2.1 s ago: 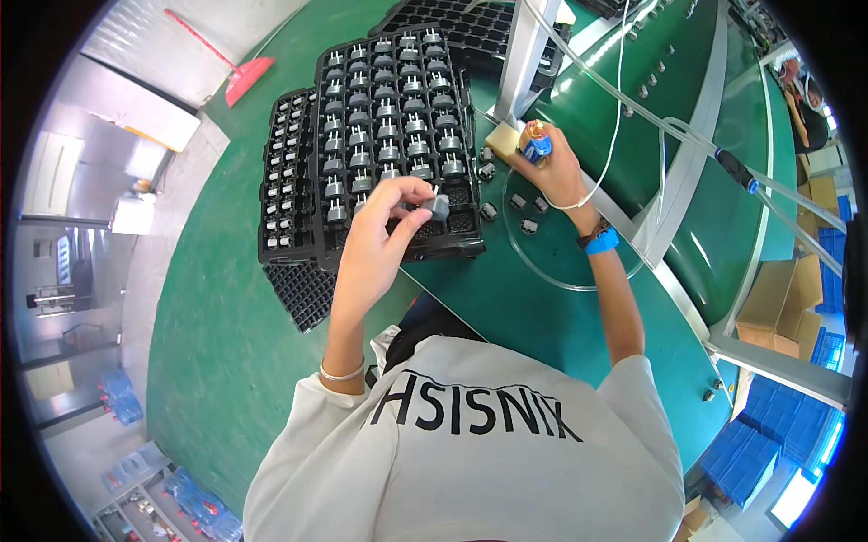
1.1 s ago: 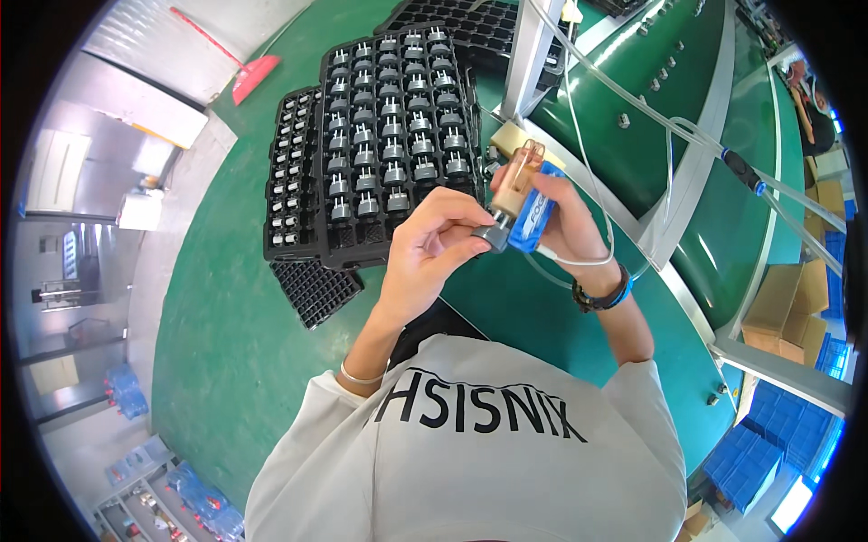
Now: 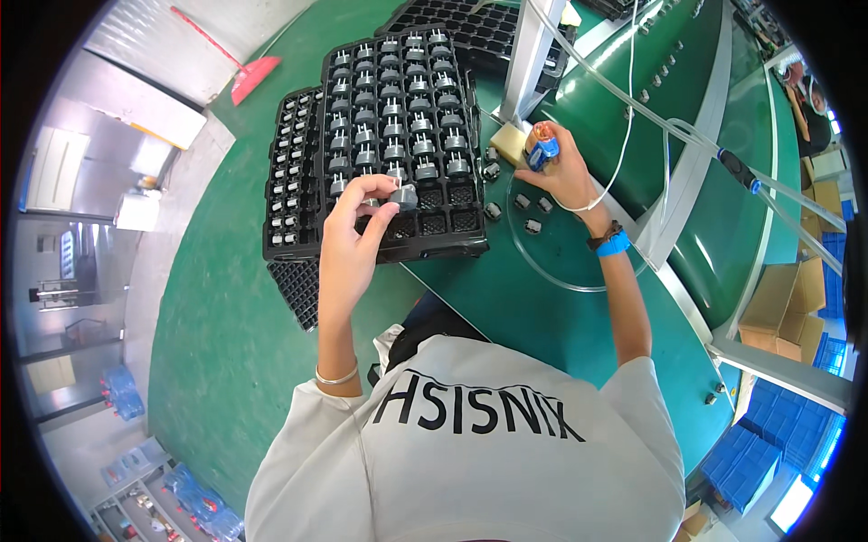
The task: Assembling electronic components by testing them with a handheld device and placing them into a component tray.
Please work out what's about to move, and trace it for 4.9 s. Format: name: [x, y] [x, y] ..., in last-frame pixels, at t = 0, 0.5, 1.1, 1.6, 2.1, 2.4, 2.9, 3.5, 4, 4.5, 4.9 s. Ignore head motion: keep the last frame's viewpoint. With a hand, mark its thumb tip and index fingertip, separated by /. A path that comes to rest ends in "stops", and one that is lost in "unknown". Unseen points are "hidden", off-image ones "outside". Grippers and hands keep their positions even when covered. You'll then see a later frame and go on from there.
blue and amber handheld tester: [544, 145] [628, 124] [518, 199] [526, 213] [547, 144] [543, 144] [627, 120] [524, 200] [563, 152] [542, 143] [548, 139]
gray two-pin plug: [532, 159] [566, 141] [625, 113] stops
gray two-pin plug: [403, 196] [400, 216] [489, 240] [488, 248] [519, 178] [529, 156] [569, 139] [626, 117] stops
gray two-pin plug: [368, 205] [368, 205] [368, 205] [368, 205] [366, 210] [369, 201] [376, 212] [495, 243] [533, 176] hidden hidden
gray two-pin plug: [341, 210] [341, 210] [341, 210] [341, 210] [341, 210] [341, 210] [341, 210] [341, 210] [340, 210] [339, 210] [388, 214]
left hand: [394, 208]/[393, 195] [385, 217]/[389, 196] [480, 249]/[477, 223] [489, 260]/[486, 234] [371, 214]/[366, 199] [365, 211]/[361, 195] [364, 215]/[365, 189] [487, 255]/[488, 227] [395, 218]/[385, 193] [334, 218]/[330, 205] [372, 220]/[374, 200]
right hand: [526, 160]/[544, 126] [613, 117]/[629, 107] [531, 177]/[497, 166] [526, 210]/[498, 192] [535, 151]/[544, 130] [522, 163]/[545, 124] [612, 118]/[626, 109] [537, 178]/[500, 175] [555, 162]/[549, 142] [528, 161]/[543, 129] [528, 150]/[542, 127]

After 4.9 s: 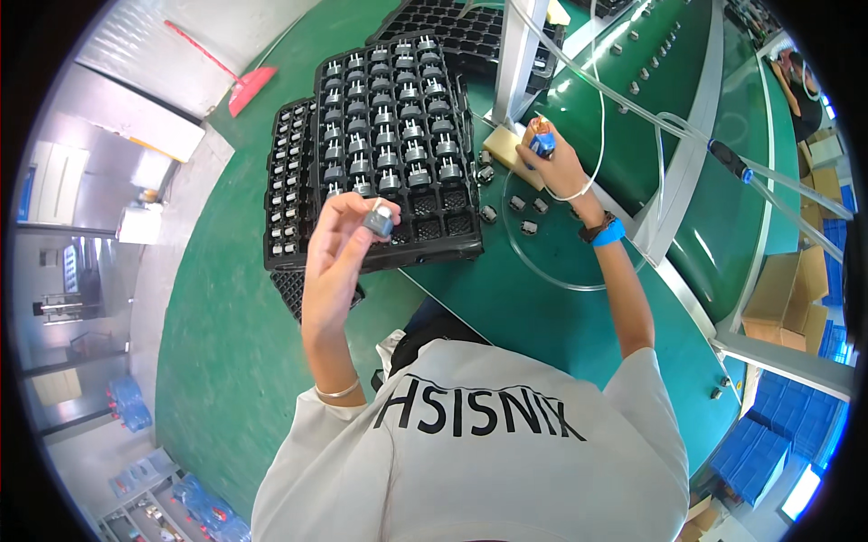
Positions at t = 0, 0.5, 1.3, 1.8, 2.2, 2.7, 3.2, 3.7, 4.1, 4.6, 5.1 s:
blue and amber handheld tester: [541, 140] [626, 119] [531, 205] [534, 143] [537, 142] [623, 121] [513, 200] [533, 187] [540, 143] [539, 142] [624, 120]
gray two-pin plug: [380, 221] [412, 234] [492, 237] hidden hidden hidden [608, 112] stops
gray two-pin plug: [449, 169] [449, 169] [449, 169] [449, 171] [464, 193] [417, 220] [481, 244] [495, 214] hidden hidden hidden
gray two-pin plug: [419, 176] [419, 176] [419, 176] [419, 176] [419, 176] [419, 176] [419, 176] [419, 176] [418, 178] [431, 188] [425, 223]
left hand: [366, 228]/[367, 207] [401, 237]/[402, 211] [489, 254]/[485, 225] [452, 182]/[450, 166] [448, 200]/[452, 180] [414, 221]/[411, 199] [476, 253]/[475, 226] [468, 235]/[455, 204] [420, 189]/[418, 172] [420, 195]/[422, 178] [423, 224]/[420, 200]
right hand: [522, 151]/[534, 127] [611, 113]/[629, 102] [532, 193]/[509, 174] [520, 161]/[533, 130] [519, 155]/[534, 131] [610, 119]/[628, 105] [524, 175]/[488, 177] [531, 178]/[515, 170] [531, 154]/[539, 132] [520, 155]/[534, 131] [612, 117]/[627, 106]

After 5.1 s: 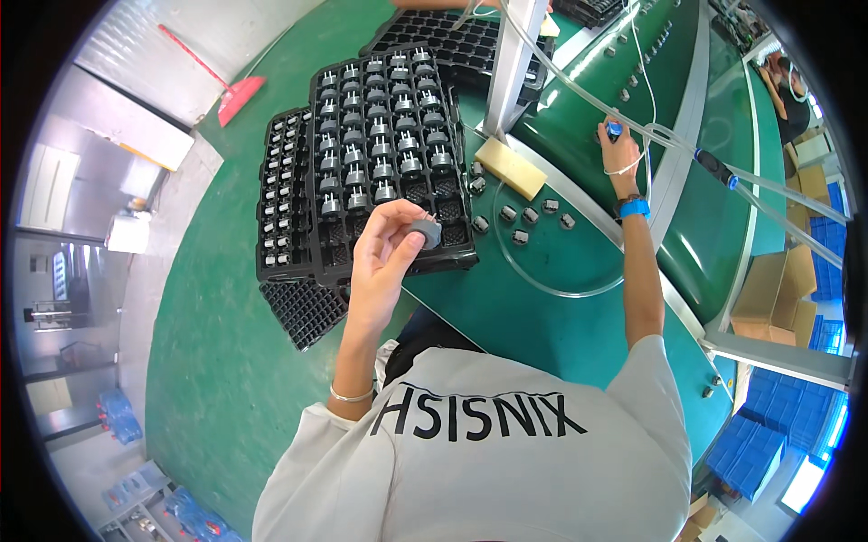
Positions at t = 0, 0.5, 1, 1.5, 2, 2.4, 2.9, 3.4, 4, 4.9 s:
blue and amber handheld tester: [613, 130] [504, 207] [542, 151] [526, 154] [587, 129] [608, 129] [511, 204] [542, 170] [528, 156] [597, 136]
gray two-pin plug: [425, 233] [476, 249] [522, 168] [515, 168] [539, 155] [563, 142] [601, 124] [601, 124] [601, 124] hidden
gray two-pin plug: [384, 192] [384, 192] [383, 192] [388, 195] [379, 221] [424, 229] [472, 246] [510, 189] hidden hidden
gray two-pin plug: [357, 199] [357, 199] [357, 199] [357, 199] [357, 199] [357, 199] [357, 199] [355, 200] [354, 200] [428, 231]
left hand: [422, 234]/[419, 211] [471, 258]/[470, 233] [394, 207]/[389, 181] [384, 205]/[382, 190] [373, 222]/[376, 203] [419, 236]/[413, 211] [465, 253]/[469, 228] [423, 221]/[413, 192] [352, 205]/[353, 192] [428, 247]/[416, 220]
right hand: [601, 128]/[615, 116] [510, 188]/[478, 188] [533, 161]/[535, 143] [512, 173]/[531, 138] [570, 127]/[588, 115] [591, 125]/[603, 112] [512, 189]/[479, 181] [537, 172]/[527, 155] [514, 171]/[531, 138] [583, 129]/[589, 119]

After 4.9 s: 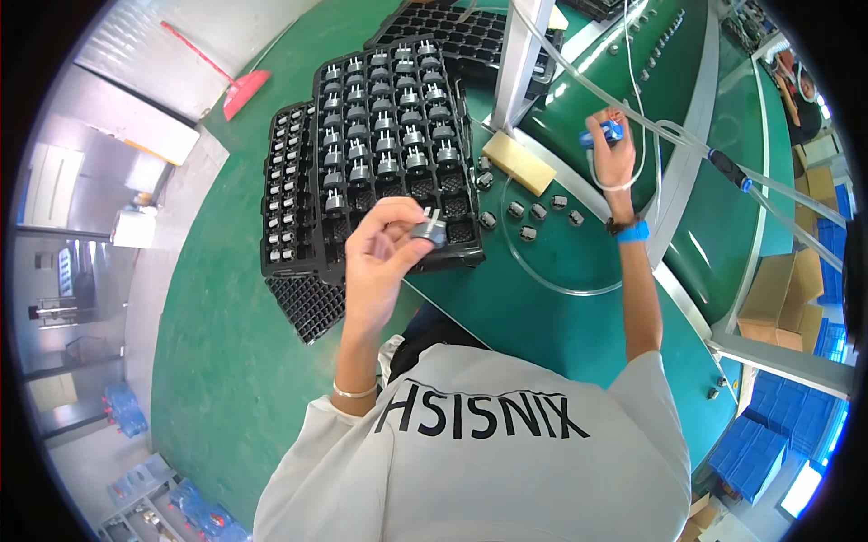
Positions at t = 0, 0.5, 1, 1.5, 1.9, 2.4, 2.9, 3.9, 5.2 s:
blue and amber handheld tester: [606, 131] [519, 213] [542, 150] [537, 148] [614, 124] [534, 172] [532, 196] [543, 145] [535, 208]
gray two-pin plug: [430, 232] [478, 254] [511, 189] [524, 161] [554, 147] [613, 122] [613, 122] [613, 122] hidden
gray two-pin plug: [335, 202] [335, 202] [330, 203] [342, 204] [333, 217] [468, 237] [494, 223] hidden hidden
gray two-pin plug: [446, 153] [446, 153] [446, 153] [446, 153] [446, 153] [446, 153] [446, 153] [465, 177] [500, 241]
left hand: [432, 245]/[420, 217] [485, 266]/[477, 233] [332, 212]/[332, 195] [333, 206]/[336, 193] [323, 219]/[323, 197] [462, 248]/[460, 223] [478, 234]/[473, 205] [453, 183]/[458, 165] [495, 256]/[492, 227]
right hand: [592, 124]/[598, 114] [517, 204]/[485, 196] [531, 161]/[541, 135] [517, 166]/[536, 132] [597, 122]/[613, 111] [542, 153]/[523, 143] [534, 184]/[518, 171] [525, 154]/[538, 130] [535, 195]/[505, 185]

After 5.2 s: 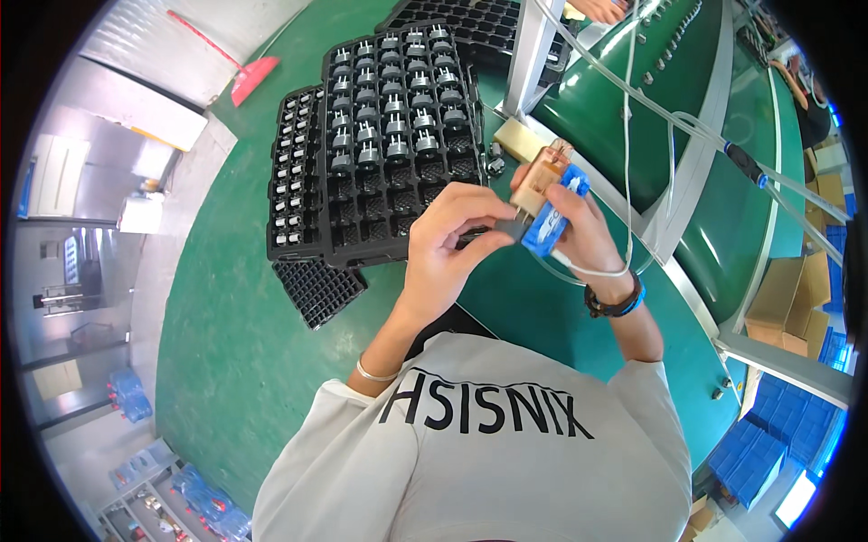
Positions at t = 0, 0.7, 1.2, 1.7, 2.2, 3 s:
blue and amber handheld tester: [549, 195] [550, 141] [591, 127] [625, 123] [547, 193] [549, 140]
gray two-pin plug: [514, 226] [536, 153] [575, 141] [598, 130] [634, 114] [634, 114]
gray two-pin plug: [426, 142] [429, 138] [436, 186] [483, 210] [515, 227] [536, 152]
left hand: [508, 242]/[506, 212] [428, 144]/[428, 132] [427, 183]/[438, 165] [477, 219]/[476, 189] [512, 242]/[515, 214] [398, 151]/[396, 138]
right hand: [550, 183]/[520, 171] [534, 164]/[553, 124] [578, 123]/[589, 113] [613, 114]/[618, 107] [550, 180]/[516, 177] [531, 164]/[551, 121]

